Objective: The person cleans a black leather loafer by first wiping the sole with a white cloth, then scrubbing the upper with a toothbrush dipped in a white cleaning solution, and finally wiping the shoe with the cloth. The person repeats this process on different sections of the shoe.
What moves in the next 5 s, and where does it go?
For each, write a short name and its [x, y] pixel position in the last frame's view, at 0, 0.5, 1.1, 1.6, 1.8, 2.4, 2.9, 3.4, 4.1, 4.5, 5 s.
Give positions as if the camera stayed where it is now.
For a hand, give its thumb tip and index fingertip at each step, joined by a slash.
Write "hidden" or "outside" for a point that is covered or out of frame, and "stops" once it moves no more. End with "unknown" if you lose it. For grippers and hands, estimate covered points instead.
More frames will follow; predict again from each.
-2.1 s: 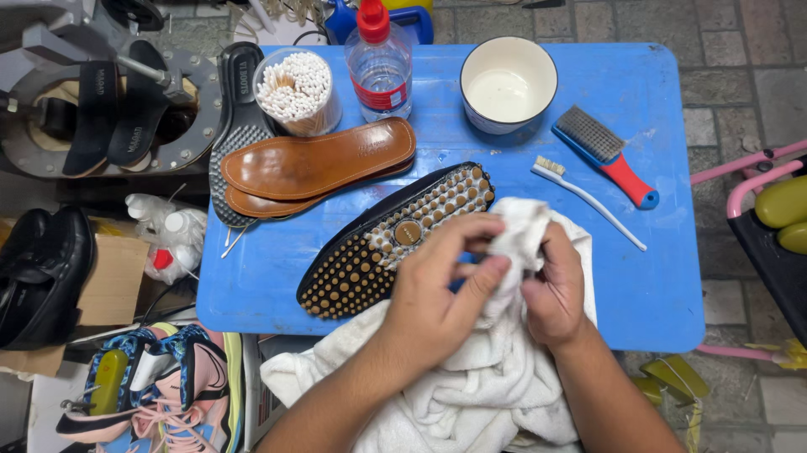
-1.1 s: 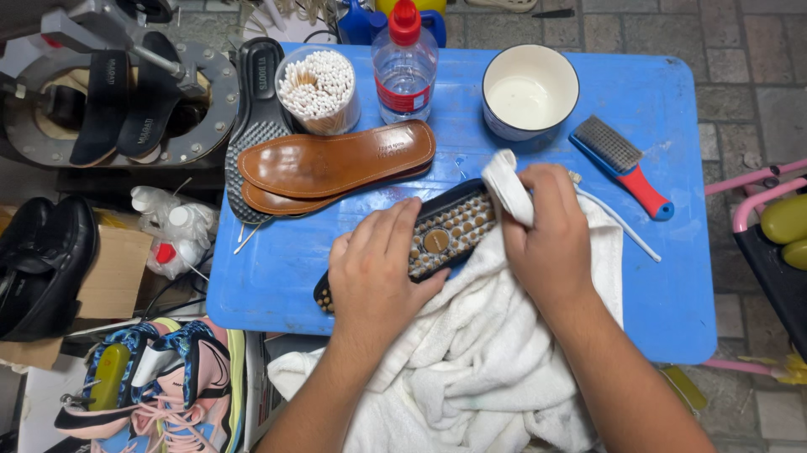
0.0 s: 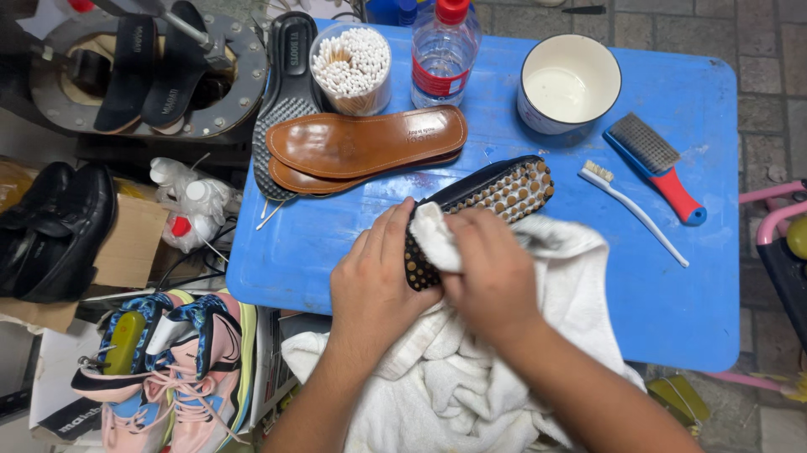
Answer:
black leather loafer with studded sole: [456, 220] [439, 226] [454, 211] [443, 223] [443, 216] [437, 217] [439, 221] [442, 224] [448, 223] [445, 220] [466, 234]
white towel: [479, 352] [477, 347] [477, 355] [479, 356] [478, 354] [477, 359] [473, 358] [476, 360] [483, 350] [492, 342] [525, 340]
left hand: [443, 281]/[406, 197] [444, 285]/[404, 199] [442, 280]/[405, 193] [445, 282]/[396, 193] [452, 284]/[395, 193] [448, 284]/[397, 198] [444, 283]/[396, 197] [452, 284]/[399, 196] [449, 281]/[404, 195] [450, 282]/[393, 192] [457, 281]/[445, 202]
right hand: [458, 256]/[458, 219] [461, 229]/[463, 203] [447, 251]/[445, 225] [487, 282]/[481, 249] [444, 267]/[432, 236] [461, 263]/[457, 234] [459, 272]/[455, 248] [454, 284]/[455, 260] [498, 257]/[503, 238] [514, 219]/[521, 195] [654, 268]/[700, 246]

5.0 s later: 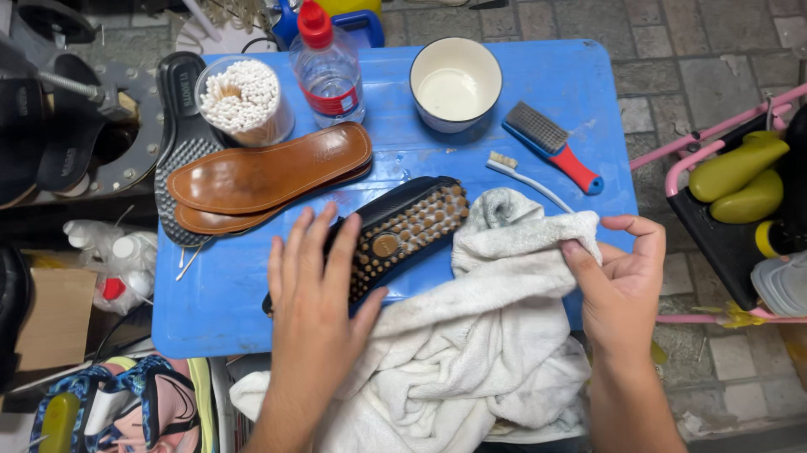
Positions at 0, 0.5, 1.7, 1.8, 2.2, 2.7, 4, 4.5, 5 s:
black leather loafer with studded sole: [368, 249] [381, 243] [381, 243] [381, 243] [388, 242] [371, 243] stops
white towel: [467, 337] [493, 332] [465, 346] [463, 343] [457, 330] [445, 334] [442, 336] [432, 332] [435, 329]
left hand: [384, 292]/[351, 218] [486, 304]/[484, 273] [454, 267]/[448, 237] [431, 258]/[409, 195] [426, 261]/[411, 180] [423, 255]/[408, 180] [424, 258]/[408, 177] [421, 253]/[406, 180] [423, 245]/[407, 174]
right hand: [572, 248]/[608, 220] [606, 266]/[628, 222] [499, 244]/[512, 223] [510, 220]/[514, 216] [476, 179]/[482, 169] [466, 210]/[478, 196] [477, 225]/[495, 211] [450, 223]/[455, 206] [446, 188]/[451, 174]

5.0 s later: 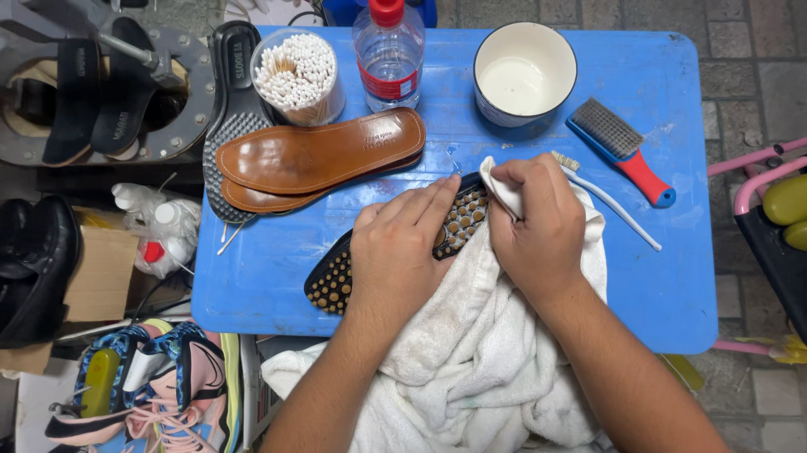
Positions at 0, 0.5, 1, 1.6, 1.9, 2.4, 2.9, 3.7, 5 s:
black leather loafer with studded sole: [412, 242] [419, 239] [420, 240] [403, 262] [403, 262] [409, 251] [404, 249] [408, 246] [410, 246]
white towel: [473, 337] [483, 344] [489, 346] [509, 355] [487, 361] [474, 348] [469, 348] [470, 350] [471, 356]
left hand: [464, 247]/[456, 172] [467, 255]/[449, 168] [471, 249]/[442, 167] [545, 335]/[532, 300] [500, 302]/[503, 282] [450, 262]/[428, 186] [451, 265]/[424, 183] [451, 269]/[425, 182] [434, 258]/[425, 184]
right hand: [495, 189]/[504, 176] [520, 259]/[534, 244] [568, 249]/[565, 236] [592, 245]/[588, 237] [532, 264]/[560, 238] [488, 214]/[493, 192] [494, 232]/[482, 204] [488, 233]/[473, 205] [464, 261]/[449, 244]

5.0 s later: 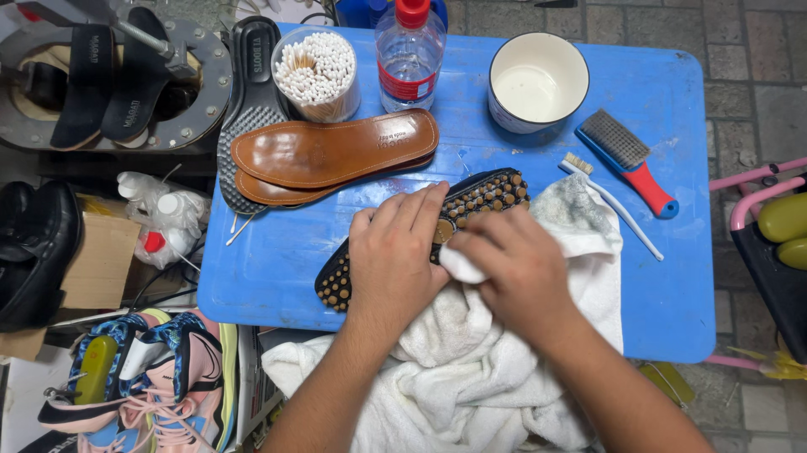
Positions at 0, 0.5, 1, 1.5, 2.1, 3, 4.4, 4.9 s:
white towel: [479, 350] [485, 347] [486, 347] [486, 351] [481, 355] [508, 356] [517, 359] [518, 361]
left hand: [445, 253]/[441, 179] [459, 253]/[436, 195] [458, 245]/[438, 201] [454, 249]/[438, 205] [457, 244]/[438, 199] [526, 314]/[526, 281] [500, 277]/[482, 257] [486, 248]/[483, 226]
right hand: [474, 257]/[461, 239] [493, 241]/[498, 223] [480, 244]/[491, 222] [489, 234]/[506, 214] [489, 248]/[490, 226] [550, 215]/[566, 200] [609, 250]/[624, 221] [562, 273]/[590, 247]

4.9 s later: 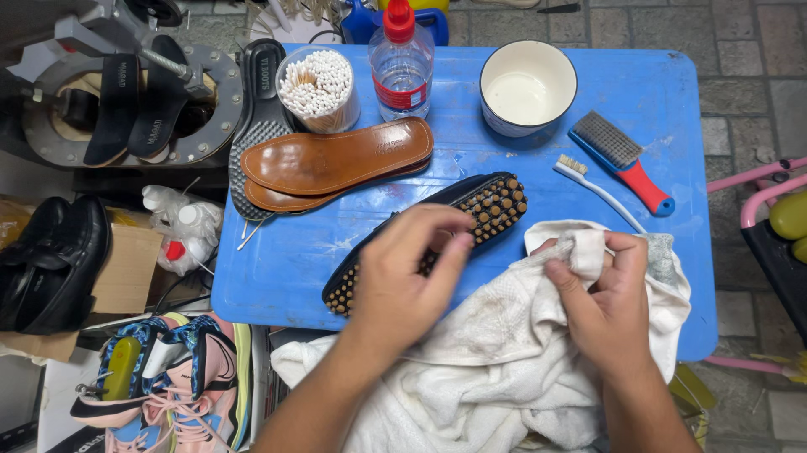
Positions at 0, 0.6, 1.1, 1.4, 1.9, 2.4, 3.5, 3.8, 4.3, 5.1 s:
white towel: [511, 355] [495, 339] [504, 344] [502, 345] [500, 350] [502, 350] [501, 351] [504, 348] [498, 351] [496, 339]
left hand: [466, 241]/[464, 220] [457, 267]/[430, 195] [471, 262]/[453, 220] [462, 257]/[451, 224] [450, 251]/[454, 222] [459, 254]/[453, 228] [461, 264]/[450, 216] [458, 258]/[453, 213] stops
right hand: [553, 267]/[580, 240] [512, 219]/[534, 193] [498, 214]/[511, 206] [517, 233]/[504, 211] [480, 261]/[462, 238] [476, 254]/[467, 232] [501, 249]/[511, 237] [484, 253]/[476, 227] [475, 249]/[483, 232] [514, 212]/[521, 196]

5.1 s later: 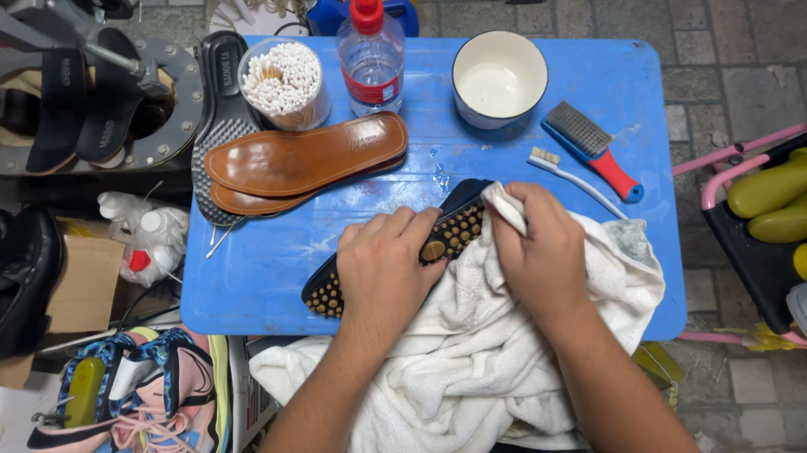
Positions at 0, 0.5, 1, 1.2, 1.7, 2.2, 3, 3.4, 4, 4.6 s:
black leather loafer with studded sole: [414, 248] [414, 247] [410, 244] [410, 244] [410, 242] [410, 242] [394, 254] [402, 249] [425, 245] [428, 249]
white towel: [479, 337] [478, 332] [476, 341] [477, 341] [481, 341] [481, 343] [469, 351] [465, 354] [466, 357] [485, 349]
left hand: [444, 260]/[436, 214] [447, 262]/[439, 214] [444, 261]/[433, 210] [444, 263]/[433, 209] [446, 259]/[434, 203] [449, 260]/[434, 189] [393, 299]/[357, 223] [386, 294]/[351, 256] [400, 286]/[373, 257] [382, 305]/[356, 278]
right hand: [492, 211]/[498, 194] [478, 217]/[485, 196] [492, 231]/[501, 217] [492, 206]/[500, 195] [496, 218]/[501, 202] [486, 228]/[492, 208] [506, 231]/[521, 230] [489, 234]/[495, 226] [475, 257]/[482, 253] [514, 237]/[536, 227]

